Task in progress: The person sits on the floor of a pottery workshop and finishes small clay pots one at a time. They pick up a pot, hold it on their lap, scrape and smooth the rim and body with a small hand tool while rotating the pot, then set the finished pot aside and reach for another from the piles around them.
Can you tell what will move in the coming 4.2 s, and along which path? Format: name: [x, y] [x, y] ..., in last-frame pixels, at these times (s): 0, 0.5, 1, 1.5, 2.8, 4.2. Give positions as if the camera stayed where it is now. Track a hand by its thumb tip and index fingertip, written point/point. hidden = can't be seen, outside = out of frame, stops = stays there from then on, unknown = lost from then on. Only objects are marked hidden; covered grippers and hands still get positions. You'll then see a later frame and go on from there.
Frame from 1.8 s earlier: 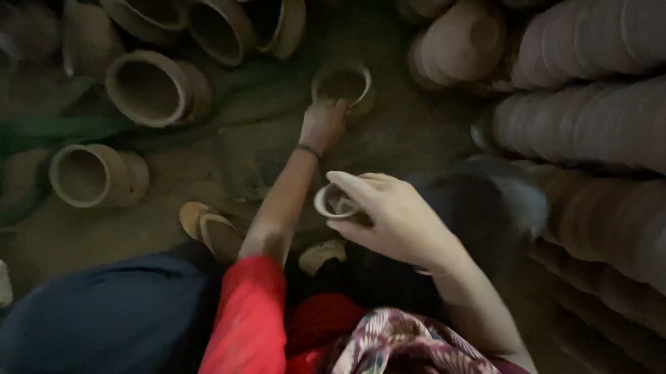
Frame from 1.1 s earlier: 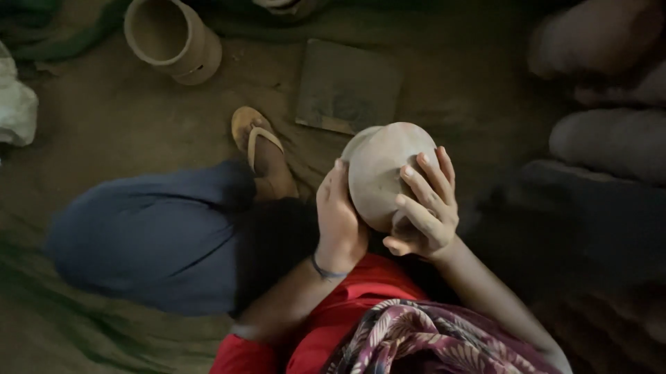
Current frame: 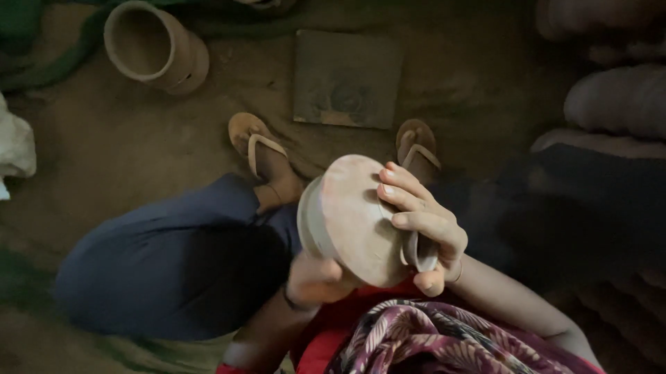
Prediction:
small pale clay pot: [356, 220] [369, 232] [352, 212] [360, 234] [403, 144] [395, 192]
ring-shaped scraping tool: [420, 249] [376, 172] [428, 240] [425, 236] hidden hidden
left hand: [333, 267]/[364, 202] [392, 283]/[405, 252] [315, 241]/[367, 182] [403, 295]/[400, 225] [411, 227]/[425, 186] [367, 243]/[358, 199]
right hand: [425, 280]/[395, 213] [391, 164]/[352, 168] [438, 262]/[403, 197] [441, 258]/[393, 206] [381, 108]/[354, 101] [411, 130]/[364, 131]

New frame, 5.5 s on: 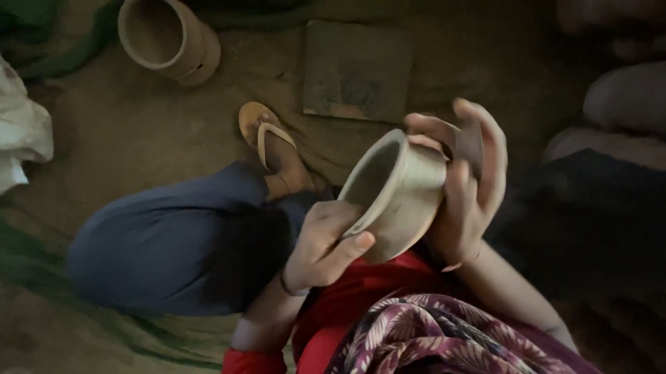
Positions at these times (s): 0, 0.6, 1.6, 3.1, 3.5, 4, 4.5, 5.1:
small pale clay pot: [393, 197] [370, 189] [363, 185] [371, 187] [361, 193] [382, 197] [406, 230] [386, 223]
ring-shaped scraping tool: [468, 151] [378, 223] [384, 218] [410, 238] [420, 225] [424, 126] [364, 158] [369, 147]
left hand: [369, 238]/[359, 239] [352, 200]/[367, 223] [379, 258]/[383, 211] [368, 250]/[374, 186] [345, 243]/[354, 175] [401, 266]/[391, 243] [395, 296]/[358, 198] [399, 299]/[357, 252]
right hand: [452, 168]/[451, 113] [347, 217]/[369, 183] [363, 229]/[365, 183] [385, 248]/[405, 187] [395, 228]/[414, 187] [433, 139]/[403, 120] [404, 166]/[359, 163] [401, 180]/[351, 181]

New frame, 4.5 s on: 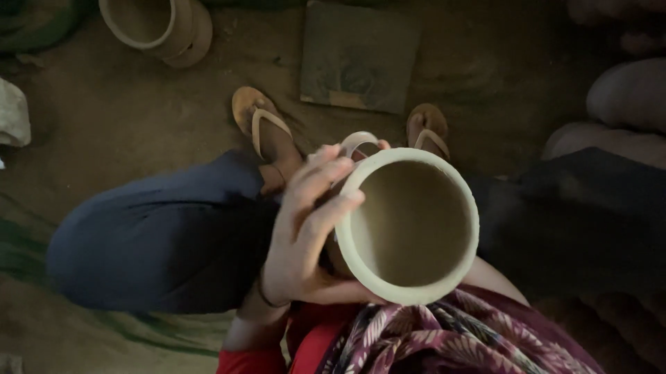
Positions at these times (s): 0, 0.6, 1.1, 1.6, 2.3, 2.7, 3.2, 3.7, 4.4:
small pale clay pot: [404, 226] [383, 219] [347, 197] [359, 228] [354, 236] [358, 229] [341, 187] [332, 188] [326, 178]
ring-shaped scraping tool: [360, 149] [366, 137] [371, 128] [328, 156] [309, 164] [439, 120] [373, 236] [372, 239] [390, 249]
left hand: [392, 296]/[354, 194] [396, 300]/[352, 251] [389, 258]/[337, 237] [390, 277]/[312, 242] [363, 270]/[334, 243] [317, 226]/[309, 239] [333, 215]/[336, 225] [322, 203]/[327, 221] [297, 191]/[303, 208]
right hand: [403, 158]/[355, 154] [399, 173]/[347, 174] [391, 121]/[345, 131] [342, 139]/[306, 167] [325, 146]/[302, 168] [436, 134]/[423, 103] [346, 234]/[373, 186] [340, 227]/[361, 186] [369, 236]/[381, 203]

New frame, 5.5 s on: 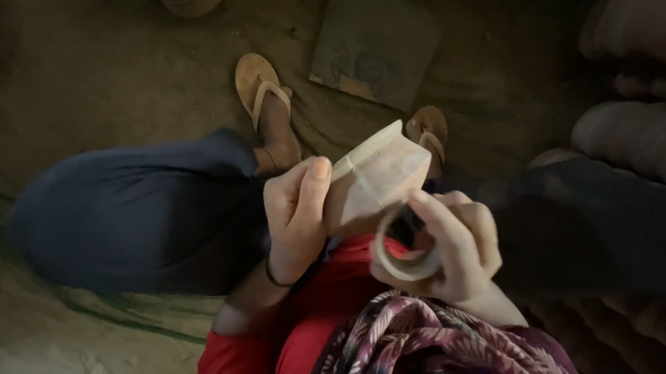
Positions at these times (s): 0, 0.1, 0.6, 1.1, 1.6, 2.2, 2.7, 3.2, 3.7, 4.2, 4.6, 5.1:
small pale clay pot: [375, 179] [374, 178] [378, 176] [384, 180] [372, 173] [353, 162] [357, 156] [370, 165] [372, 176] [361, 164] [370, 166] [382, 174]
ring-shaped scraping tool: [408, 242] [398, 234] [418, 259] [407, 245] [494, 120] [407, 165] [380, 162] [390, 118] [405, 111] [384, 138] [458, 146] [370, 240]
left hand: [319, 161]/[321, 198] [318, 161]/[322, 199] [310, 143]/[331, 168] [317, 151]/[338, 178] [303, 149]/[335, 158] [287, 135]/[324, 126] [336, 165]/[349, 177] [355, 157]/[366, 166] [339, 183]/[357, 150] [320, 178]/[350, 156] [345, 159]/[369, 148] [360, 151]/[390, 151]
right hand: [378, 231]/[426, 193] [367, 227]/[412, 186] [386, 226]/[424, 206] [377, 233]/[414, 210] [497, 159]/[476, 108] [379, 189]/[406, 135] [363, 167]/[367, 119] [391, 140]/[383, 97] [423, 119]/[399, 96] [376, 162]/[382, 125] [445, 159]/[458, 122] [370, 211]/[376, 203]

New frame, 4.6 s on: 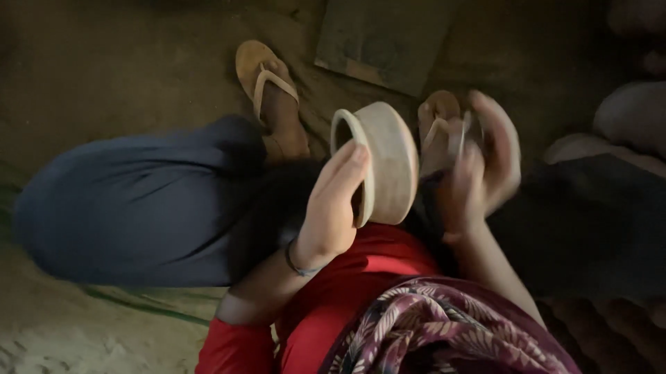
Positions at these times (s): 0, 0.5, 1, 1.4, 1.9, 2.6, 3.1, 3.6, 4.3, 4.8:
small pale clay pot: [376, 164] [389, 172] [425, 199] [397, 163] [407, 171] [414, 185] [407, 172] [411, 201] [401, 177] [355, 65]
ring-shaped scraping tool: [466, 140] [378, 241] [388, 226] [395, 215] [386, 236] [445, 192] [456, 170] [463, 152] [464, 202] [436, 84]
left hand: [350, 159]/[374, 146] [365, 149]/[396, 148] [422, 268]/[410, 241] [366, 160]/[418, 159] [357, 177]/[422, 174] [405, 207]/[421, 211] [385, 226]/[417, 205] [408, 245]/[390, 240] [393, 182]/[396, 178] [388, 82]/[376, 87]
right hand: [453, 155]/[466, 116] [377, 211]/[383, 203] [450, 126]/[429, 124] [385, 200]/[394, 179] [375, 220]/[404, 188] [415, 198]/[433, 164] [391, 257]/[391, 243] [450, 139]/[423, 142] [481, 171]/[452, 152] [456, 80]/[436, 68]

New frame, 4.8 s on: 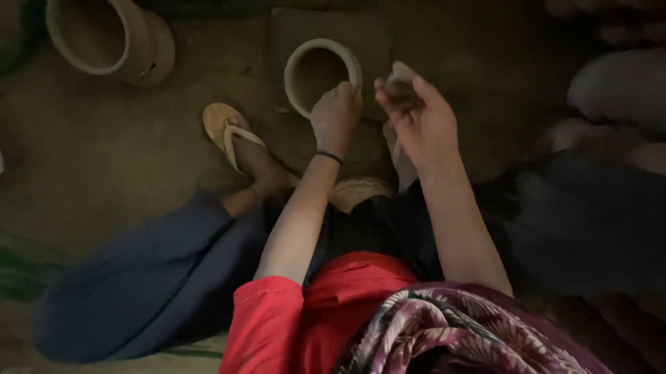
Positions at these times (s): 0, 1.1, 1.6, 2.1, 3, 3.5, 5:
small pale clay pot: [323, 79] [356, 72] [343, 61] [356, 65] [357, 70] [354, 73] [333, 96]
left hand: [359, 89]/[349, 96] [369, 98]/[367, 100] [355, 90]/[356, 84] [381, 92]/[379, 81] [390, 100]/[388, 87] [373, 101]/[369, 71] [363, 107]/[366, 88]
right hand: [420, 79]/[399, 71] [355, 56]/[337, 34] [393, 54]/[389, 36] [393, 23]/[373, 13] [346, 42]/[340, 27] [418, 61]/[409, 49] [366, 95]/[368, 72]

